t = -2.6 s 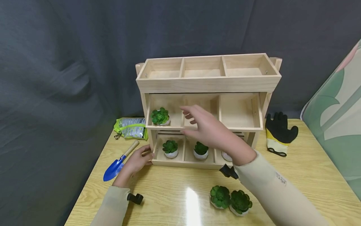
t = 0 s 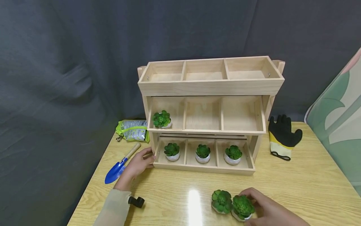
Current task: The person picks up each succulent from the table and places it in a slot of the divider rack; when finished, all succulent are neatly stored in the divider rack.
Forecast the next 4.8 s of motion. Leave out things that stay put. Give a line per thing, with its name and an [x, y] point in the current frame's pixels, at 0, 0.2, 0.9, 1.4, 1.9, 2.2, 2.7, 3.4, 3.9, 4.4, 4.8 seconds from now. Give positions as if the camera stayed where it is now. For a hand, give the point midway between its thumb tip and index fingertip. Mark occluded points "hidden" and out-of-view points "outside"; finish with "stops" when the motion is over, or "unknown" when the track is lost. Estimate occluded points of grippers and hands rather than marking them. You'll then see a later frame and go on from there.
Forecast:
bright green succulent in white pot: [243, 208] [243, 208] [245, 206] [250, 197] [249, 183] [247, 172] [235, 145] [217, 119] [206, 109] [198, 109] [196, 111]
right hand: [247, 208] [246, 208] [249, 206] [254, 197] [252, 184] [249, 173] [239, 148] [222, 121] [211, 112] [203, 112] [201, 112]

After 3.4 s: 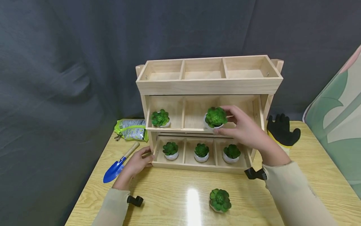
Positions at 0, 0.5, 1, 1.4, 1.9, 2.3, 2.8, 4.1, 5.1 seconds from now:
bright green succulent in white pot: [215, 119] [204, 109] [196, 108] [194, 110] [194, 116] [193, 119] stops
right hand: [220, 121] [210, 111] [202, 111] [200, 111] [203, 115] [207, 114] [225, 125] [229, 191] [222, 202]

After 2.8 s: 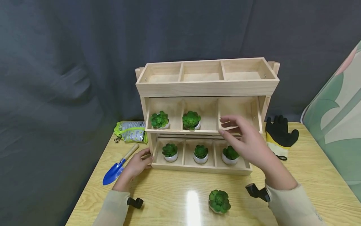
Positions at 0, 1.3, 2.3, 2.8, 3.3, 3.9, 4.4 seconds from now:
broad-leaved succulent in white pot: [219, 202] [219, 202] [219, 201] [223, 197] [233, 179] [244, 151] hidden
right hand: [224, 126] [228, 191] [221, 203] [225, 198] [236, 180] [249, 152] unknown

